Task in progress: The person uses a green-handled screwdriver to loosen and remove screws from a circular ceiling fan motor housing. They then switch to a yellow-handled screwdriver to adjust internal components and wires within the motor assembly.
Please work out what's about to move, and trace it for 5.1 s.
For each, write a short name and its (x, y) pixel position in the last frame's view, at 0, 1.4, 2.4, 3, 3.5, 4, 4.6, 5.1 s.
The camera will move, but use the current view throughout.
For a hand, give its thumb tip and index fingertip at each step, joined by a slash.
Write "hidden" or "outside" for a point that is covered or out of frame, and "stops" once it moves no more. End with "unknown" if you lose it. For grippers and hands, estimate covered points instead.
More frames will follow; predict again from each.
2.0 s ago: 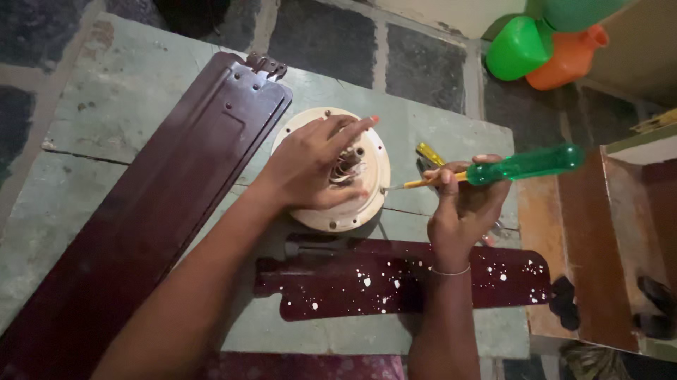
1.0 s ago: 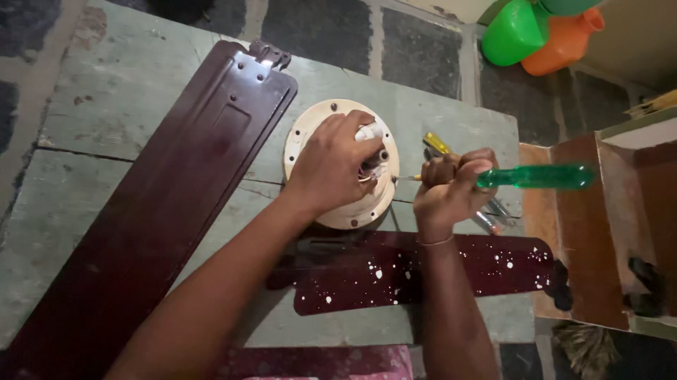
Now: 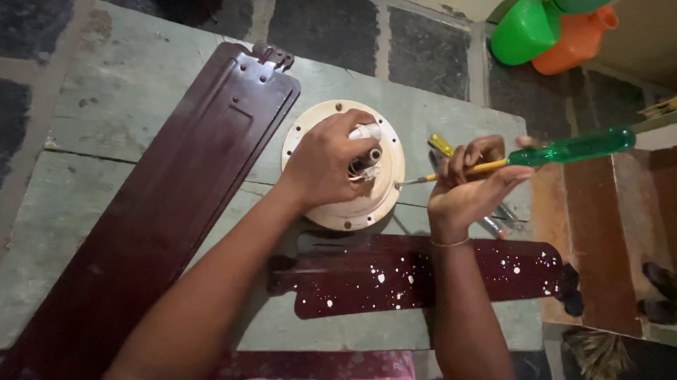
green-handled screwdriver: (514, 159) (494, 190) (486, 187) (497, 139) (519, 162) (508, 163) (497, 175) (447, 213)
left hand: (366, 179)/(372, 150) (368, 180)/(370, 151) (367, 183)/(366, 157) (367, 188)/(373, 162) (380, 183)/(383, 118) (324, 127)/(341, 110) (317, 115)/(328, 100) (316, 130)/(331, 100)
right hand: (538, 171)/(479, 159) (490, 189)/(469, 188) (466, 196)/(476, 198) (491, 145)/(473, 148) (564, 154)/(557, 147) (517, 160)/(543, 141) (491, 175)/(508, 152) (424, 215)/(441, 192)

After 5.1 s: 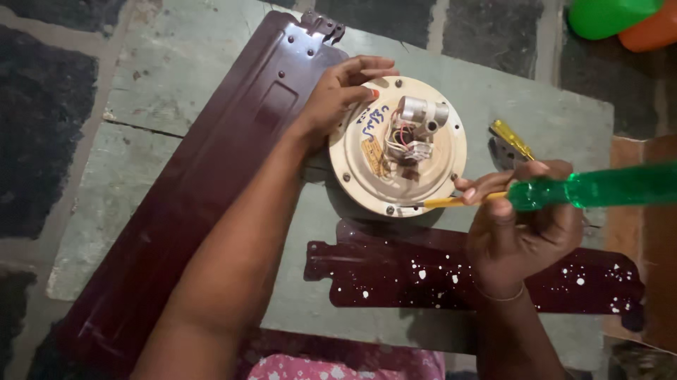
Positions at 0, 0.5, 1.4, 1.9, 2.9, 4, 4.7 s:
green-handled screwdriver: (529, 194) (525, 209) (509, 207) (509, 207) (502, 222) (502, 226) (505, 218)
right hand: (501, 195)/(524, 170) (502, 212)/(541, 179) (481, 206)/(516, 175) (480, 208)/(521, 174) (463, 213)/(488, 197) (467, 231)/(489, 197) (470, 213)/(495, 190)

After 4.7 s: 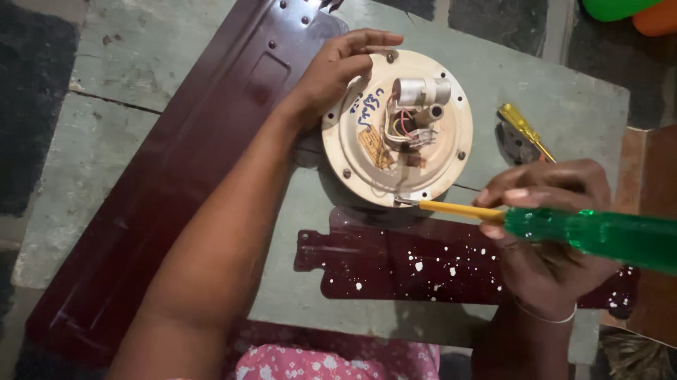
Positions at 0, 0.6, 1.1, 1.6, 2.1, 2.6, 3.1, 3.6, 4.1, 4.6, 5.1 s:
green-handled screwdriver: (525, 223) (529, 219) (525, 221) (523, 214) (531, 222) (534, 203) (531, 223) (533, 201) (532, 203) (524, 208) (520, 215)
right hand: (482, 213)/(515, 191) (512, 223)/(592, 166) (506, 210)/(583, 179) (505, 221)/(593, 173) (503, 218)/(592, 186) (515, 207)/(654, 188) (502, 212)/(590, 194) (510, 204)/(635, 181) (489, 199)/(552, 182) (492, 201)/(549, 168) (481, 206)/(540, 184)

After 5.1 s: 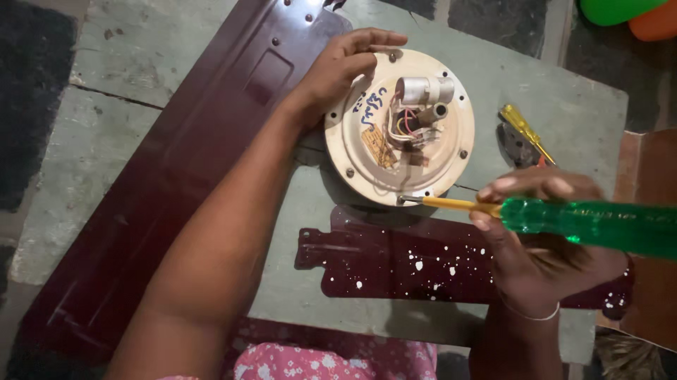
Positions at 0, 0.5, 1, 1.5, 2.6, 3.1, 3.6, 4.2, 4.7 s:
green-handled screwdriver: (523, 214) (525, 215) (532, 216) (537, 206) (526, 212) (531, 219) (524, 212) (524, 216) (525, 225)
right hand: (484, 206)/(543, 184) (494, 207)/(549, 169) (489, 210)/(547, 166) (495, 193)/(542, 168) (491, 208)/(546, 169) (498, 214)/(541, 176) (493, 211)/(544, 177) (493, 213)/(541, 183) (479, 220)/(531, 193)

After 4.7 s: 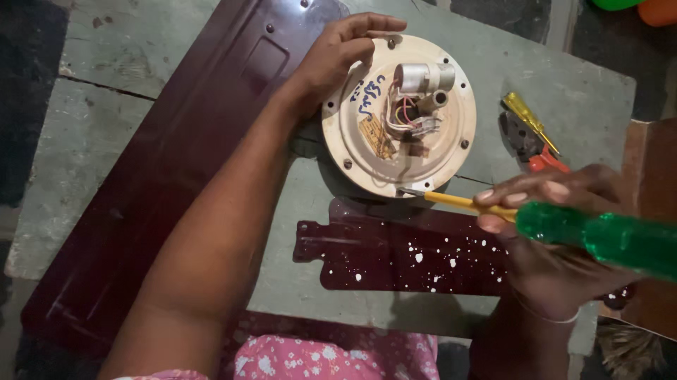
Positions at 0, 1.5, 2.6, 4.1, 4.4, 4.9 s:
green-handled screwdriver: (533, 221) (538, 208) (545, 199) (549, 196) (546, 198) (538, 212)
right hand: (484, 214)/(541, 187) (495, 197)/(557, 172) (501, 191)/(569, 167) (494, 194)/(580, 165) (499, 188)/(577, 153) (478, 201)/(556, 166)

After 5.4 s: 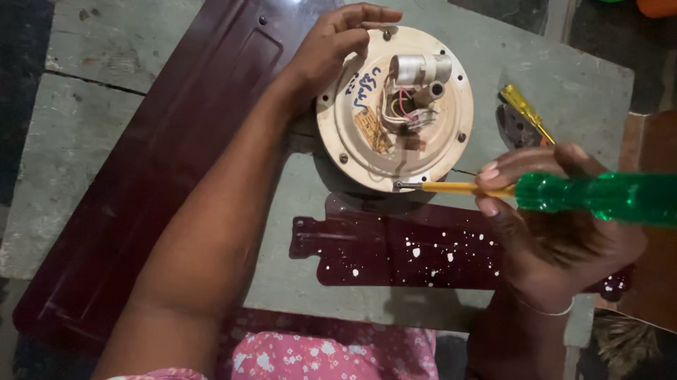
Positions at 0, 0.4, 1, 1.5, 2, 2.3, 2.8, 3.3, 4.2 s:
green-handled screwdriver: (533, 192) (540, 209) (525, 203) (532, 203) (544, 196) (536, 201) (571, 181) (578, 178) (546, 191)
right hand: (483, 187)/(552, 151) (482, 196)/(546, 164) (474, 199)/(527, 162) (476, 191)/(540, 139) (486, 187)/(559, 149) (490, 185)/(555, 145) (550, 174)/(623, 138) (551, 175)/(637, 134) (519, 187)/(583, 155)

